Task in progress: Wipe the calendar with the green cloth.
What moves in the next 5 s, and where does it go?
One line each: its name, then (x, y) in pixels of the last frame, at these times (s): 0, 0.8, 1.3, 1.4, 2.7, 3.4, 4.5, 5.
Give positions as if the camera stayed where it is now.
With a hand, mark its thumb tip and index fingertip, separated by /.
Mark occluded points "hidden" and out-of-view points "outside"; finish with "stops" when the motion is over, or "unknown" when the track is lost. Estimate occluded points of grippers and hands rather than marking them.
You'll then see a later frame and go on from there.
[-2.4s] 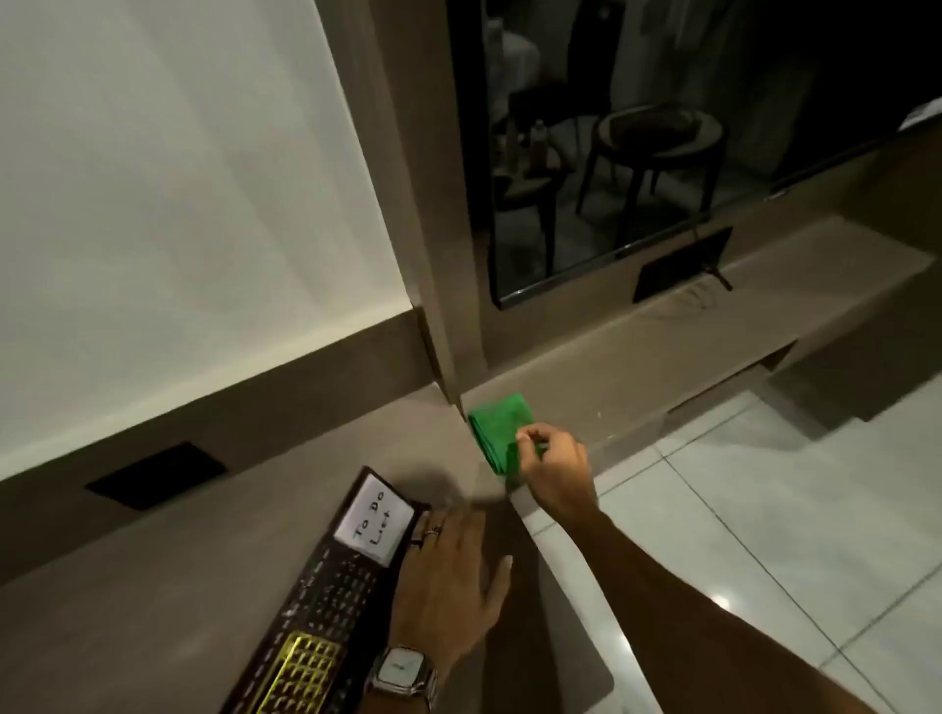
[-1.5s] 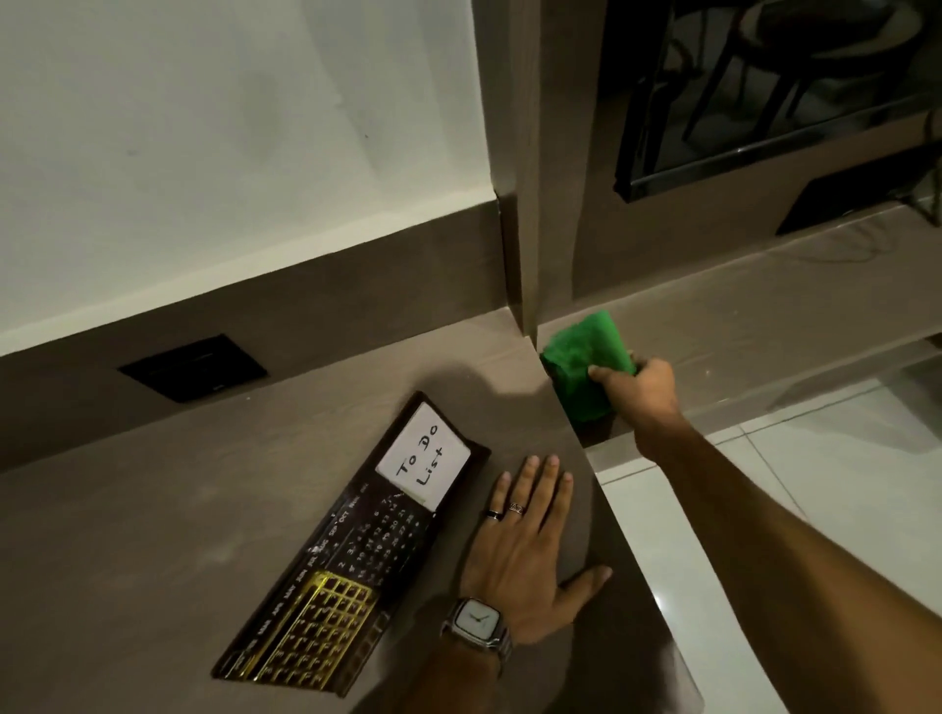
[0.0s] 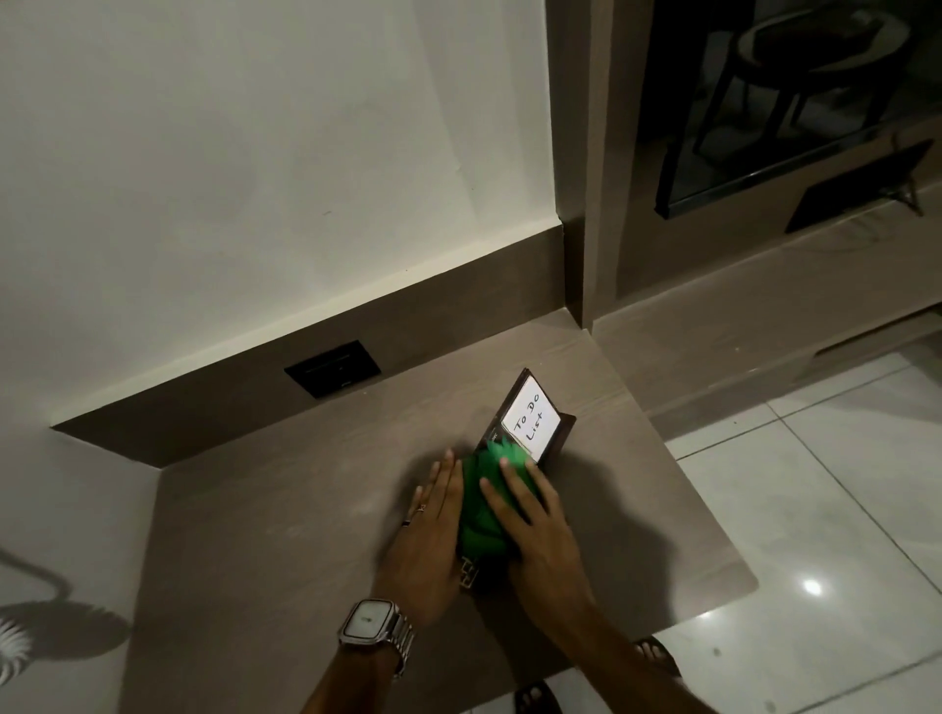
green cloth: (492, 498) (499, 507) (494, 478) (512, 456) (523, 507) (523, 521) (541, 494) (525, 519)
right hand: (510, 552)/(484, 479) (507, 559)/(482, 498) (509, 525)/(481, 461) (526, 494)/(506, 434) (518, 560)/(512, 513) (513, 569)/(508, 519) (554, 576)/(525, 526) (517, 569)/(500, 541)

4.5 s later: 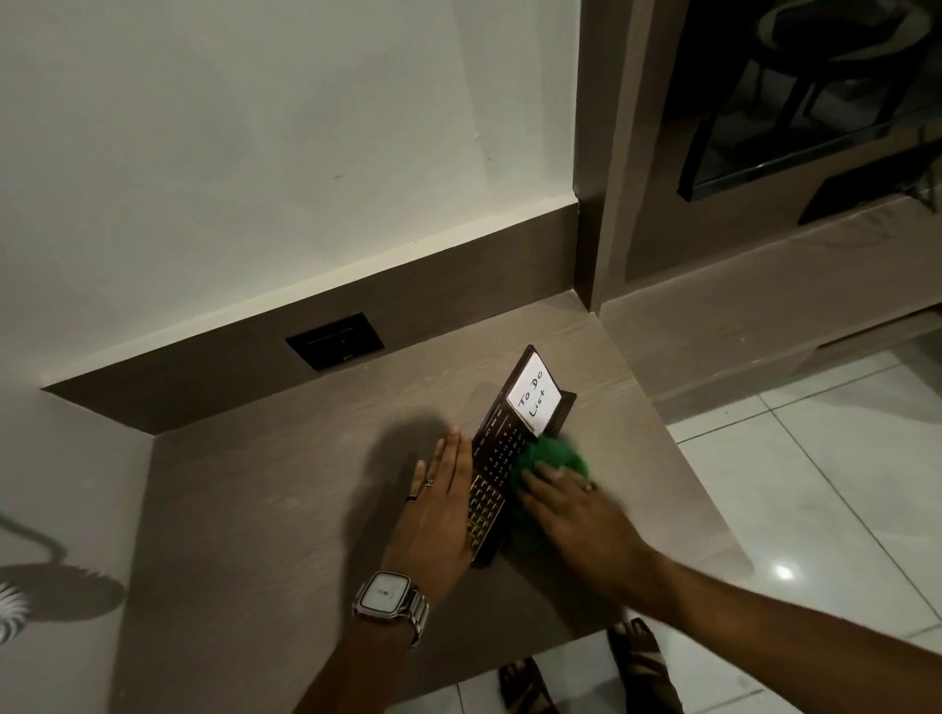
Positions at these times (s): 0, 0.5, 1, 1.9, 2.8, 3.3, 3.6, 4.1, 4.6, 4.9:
green cloth: (545, 474) (528, 498) (536, 495) (569, 423) (527, 368) (541, 380) (514, 470) (541, 451) (544, 480) (569, 413)
right hand: (555, 554)/(527, 505) (519, 546)/(503, 519) (518, 564)/(507, 540) (562, 435)/(553, 426) (536, 388)/(527, 356) (558, 392)/(545, 357) (533, 514)/(507, 477) (533, 494)/(519, 459) (513, 549)/(498, 515) (546, 444)/(530, 412)

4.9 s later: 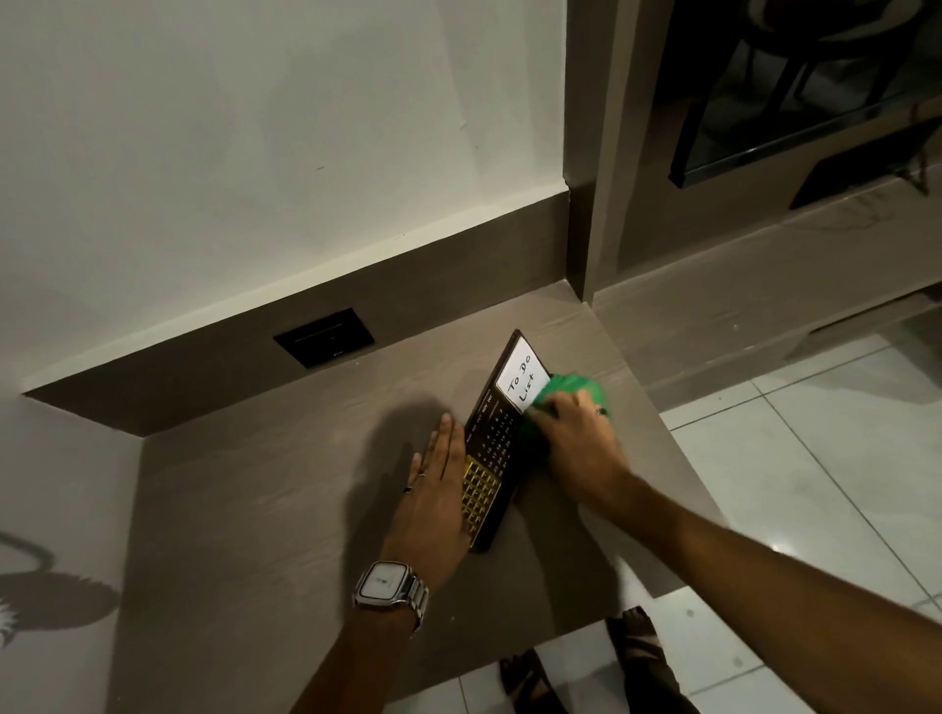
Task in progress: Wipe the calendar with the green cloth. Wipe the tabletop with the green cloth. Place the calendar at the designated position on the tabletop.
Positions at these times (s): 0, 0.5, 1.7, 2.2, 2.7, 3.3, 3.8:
green cloth: (564, 405) (505, 470) (584, 421) (660, 345) (641, 339) (649, 338) (649, 338)
left hand: (460, 508)/(452, 415) (460, 505)/(454, 417) (502, 466)/(451, 396) (654, 449)/(621, 390) (655, 456)/(623, 399) (635, 426)/(598, 385) (457, 458)/(437, 428)
right hand: (540, 436)/(525, 404) (527, 480)/(510, 438) (605, 421)/(595, 394) (685, 351)/(688, 319) (656, 380)/(641, 337) (594, 352)/(583, 330) (534, 338)/(524, 349)

